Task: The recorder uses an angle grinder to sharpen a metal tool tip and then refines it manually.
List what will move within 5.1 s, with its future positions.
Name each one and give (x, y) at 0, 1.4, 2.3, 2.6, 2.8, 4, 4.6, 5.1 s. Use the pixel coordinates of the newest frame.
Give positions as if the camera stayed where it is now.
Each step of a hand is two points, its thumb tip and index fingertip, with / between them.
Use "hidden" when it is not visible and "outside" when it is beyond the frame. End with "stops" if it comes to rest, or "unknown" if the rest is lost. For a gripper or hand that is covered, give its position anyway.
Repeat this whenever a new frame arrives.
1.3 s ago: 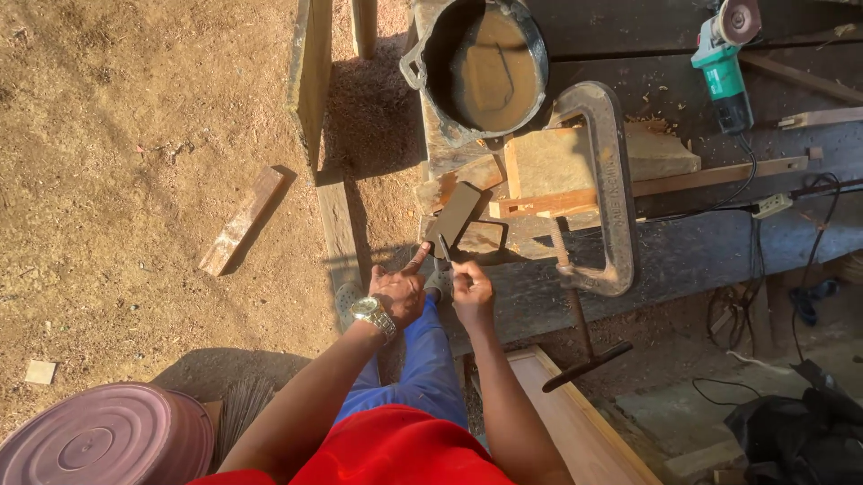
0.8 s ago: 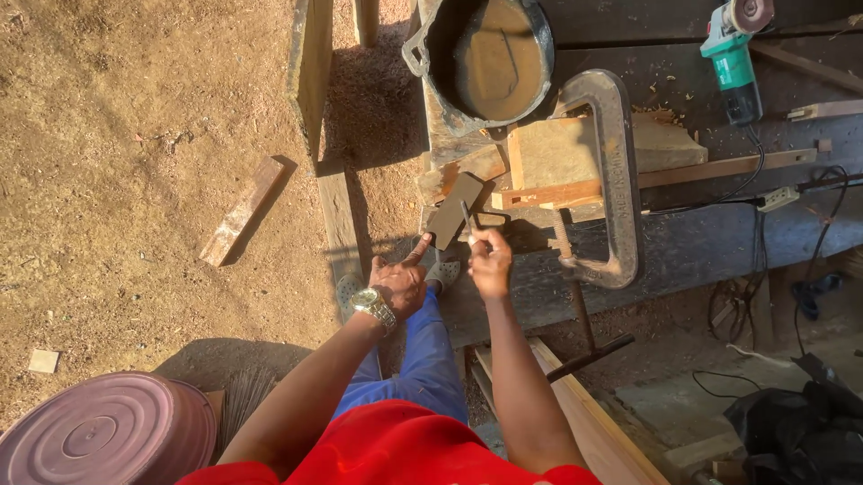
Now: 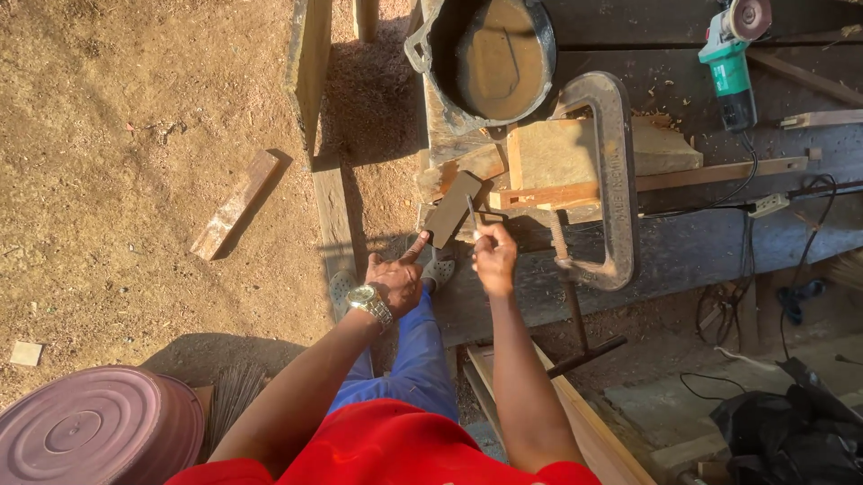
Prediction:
narrow chisel with red handle: (479, 236) (463, 264) (483, 239) (466, 261) (482, 234) (466, 253) (490, 224) (445, 310)
left hand: (414, 281)/(413, 286) (419, 284)/(415, 286) (418, 282)/(417, 284) (420, 280)/(418, 284) (421, 284)/(423, 280) (419, 280)/(418, 283) (418, 282)/(424, 272) (426, 257)/(429, 242)
right hand: (476, 234)/(473, 232) (463, 263)/(463, 259) (481, 235)/(479, 233) (468, 256)/(467, 253) (482, 231)/(478, 229) (463, 252)/(463, 249) (488, 214)/(488, 212) (453, 286)/(440, 283)

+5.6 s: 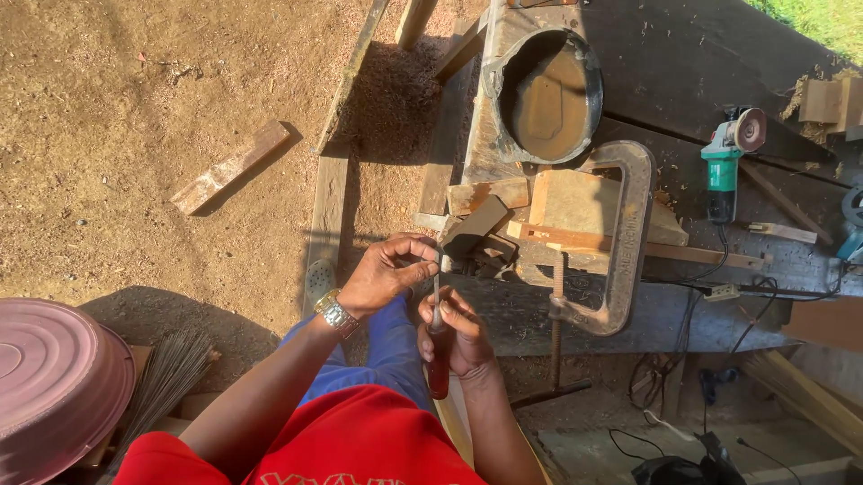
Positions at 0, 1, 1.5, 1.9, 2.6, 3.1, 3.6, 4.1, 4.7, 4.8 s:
narrow chisel with red handle: (437, 323) (434, 324) (454, 318) (493, 316) (503, 306) (498, 264) (494, 265) (483, 253) (478, 267) (486, 248)
rectangular sharpening stone: (475, 226) (475, 226) (475, 226) (475, 226) (475, 226) (493, 234) (467, 240) stops
left hand: (431, 270)/(433, 262) (424, 269)/(427, 256) (458, 195)/(454, 194) (508, 84)/(499, 87) (460, 219)/(485, 209) (453, 291)/(449, 252) (464, 272)/(436, 256) (458, 306)/(451, 278) (447, 309)/(445, 295) (446, 310)/(446, 295)
right hand: (444, 304)/(434, 300) (440, 304)/(433, 297) (456, 300)/(452, 293) (491, 299)/(486, 294) (506, 290)/(503, 273) (500, 267)/(499, 251) (499, 267)/(494, 251) (486, 257)/(482, 242) (485, 271)/(477, 255) (493, 252)/(484, 236)

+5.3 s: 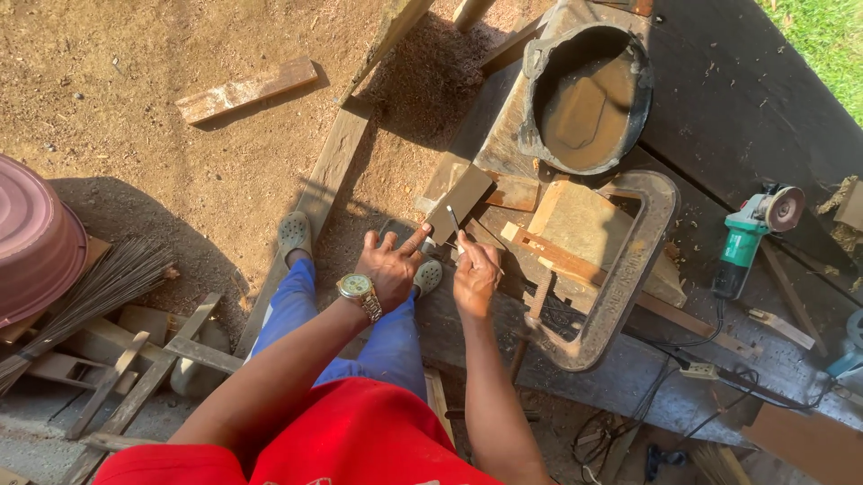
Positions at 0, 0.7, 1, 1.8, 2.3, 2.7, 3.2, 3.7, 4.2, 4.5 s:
narrow chisel with red handle: (461, 244) (476, 244) (482, 240) (469, 240) (465, 241) (480, 238) (467, 238) (470, 239) (486, 225) (483, 228)
right hand: (466, 254)/(462, 234) (479, 249)/(476, 233) (488, 245)/(481, 232) (475, 247)/(470, 230) (466, 260)/(463, 235) (485, 247)/(482, 228) (472, 248)/(467, 231) (474, 245)/(469, 227) (490, 234)/(489, 214) (489, 236)/(486, 218)

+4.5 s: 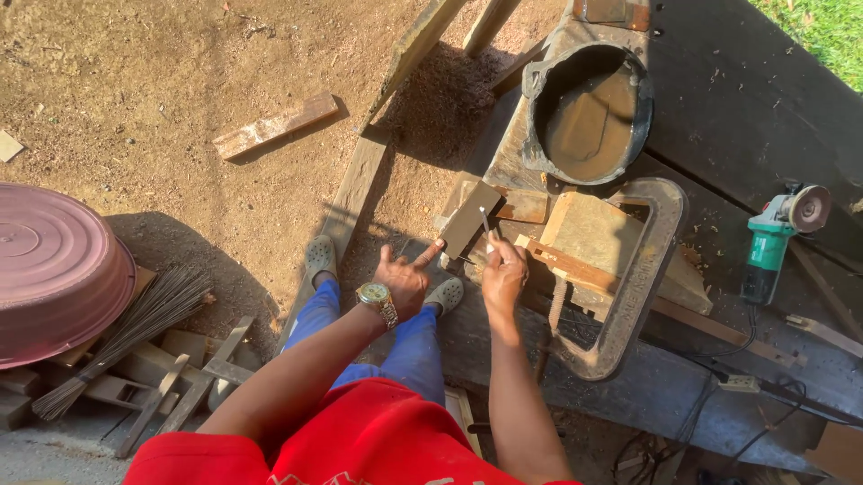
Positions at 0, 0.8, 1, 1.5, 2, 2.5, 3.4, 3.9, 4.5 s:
narrow chisel with red handle: (491, 245) (499, 241) (491, 258) (477, 259) (487, 254) (502, 240) (491, 251) (502, 241) (495, 249)
right hand: (498, 253)/(493, 236) (504, 246)/(502, 228) (496, 262)/(489, 249) (484, 264)/(478, 249) (492, 260)/(487, 244) (507, 246)/(503, 230) (494, 256)/(490, 241) (507, 246)/(505, 231) (499, 253)/(495, 238)

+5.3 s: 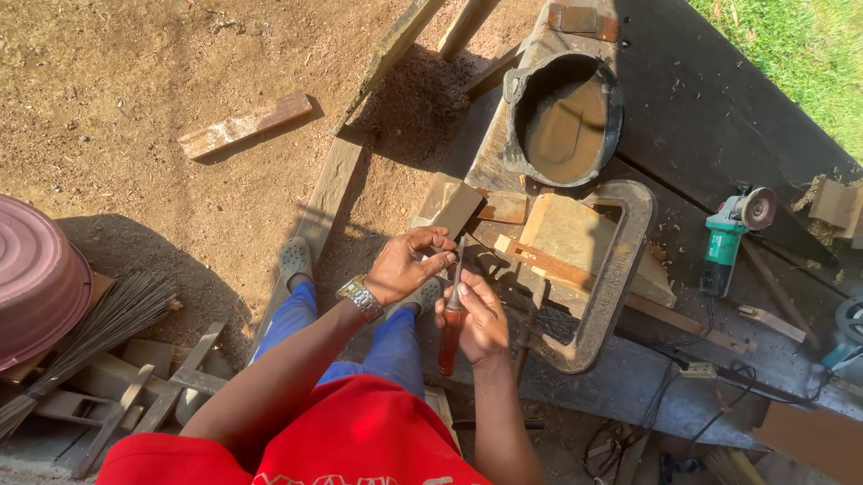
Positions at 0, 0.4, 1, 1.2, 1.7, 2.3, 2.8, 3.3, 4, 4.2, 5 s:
narrow chisel with red handle: (454, 303) (447, 311) (443, 313) (443, 313) (473, 248) (473, 244) (469, 246) (477, 254) (483, 239) (483, 249) (464, 252)
left hand: (448, 259)/(449, 248) (445, 258)/(448, 249) (438, 247)/(441, 252) (436, 241)/(440, 252) (423, 291)/(430, 271) (418, 282)/(421, 272) (411, 289)/(415, 280) (414, 289)/(414, 281) (418, 292)/(417, 281) (416, 288)/(416, 278) (418, 288)/(423, 274)
right hand: (466, 287)/(457, 274) (456, 291)/(447, 282) (449, 293)/(441, 280) (449, 293)/(440, 277) (474, 249)/(473, 239) (479, 246)/(476, 235) (477, 251)/(472, 241) (482, 258)/(478, 247) (489, 245)/(486, 234) (490, 253)/(486, 242) (468, 255)/(464, 245)

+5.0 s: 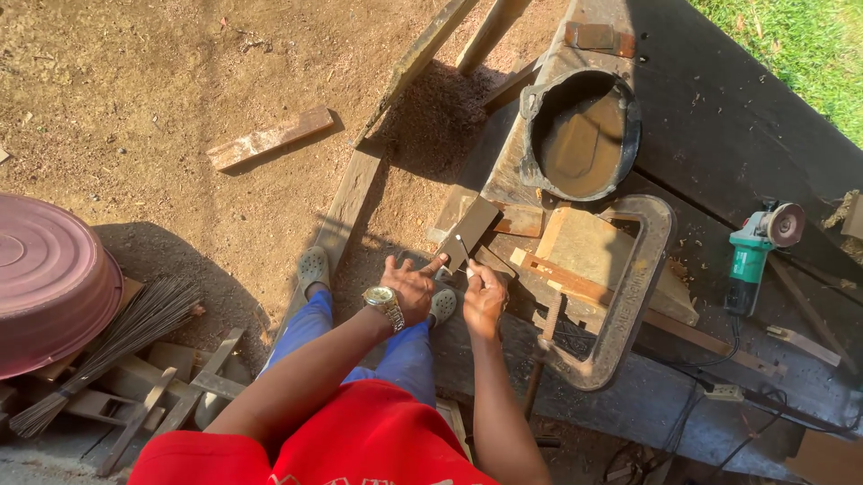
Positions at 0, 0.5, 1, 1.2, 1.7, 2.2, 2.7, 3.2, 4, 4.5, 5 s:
narrow chisel with red handle: (471, 269) (483, 263) (495, 253) (483, 267) (461, 318) (442, 331) (440, 332) (456, 319) (481, 265) (483, 265) (480, 283)
left hand: (424, 304)/(429, 290) (422, 303)/(427, 294) (423, 305)/(425, 296) (425, 300)/(428, 289) (449, 277)/(450, 264) (434, 276)/(438, 266) (432, 274)/(436, 269) (434, 257)/(433, 268) (442, 267)/(436, 277) stops
right hand: (474, 272)/(470, 262) (488, 269)/(484, 257) (500, 257)/(497, 246) (489, 273)/(484, 262) (472, 297)/(467, 289) (447, 308)/(438, 299) (445, 310)/(439, 296) (456, 301)/(449, 292) (486, 268)/(482, 258) (490, 269)/(482, 261) (488, 283)/(482, 273)

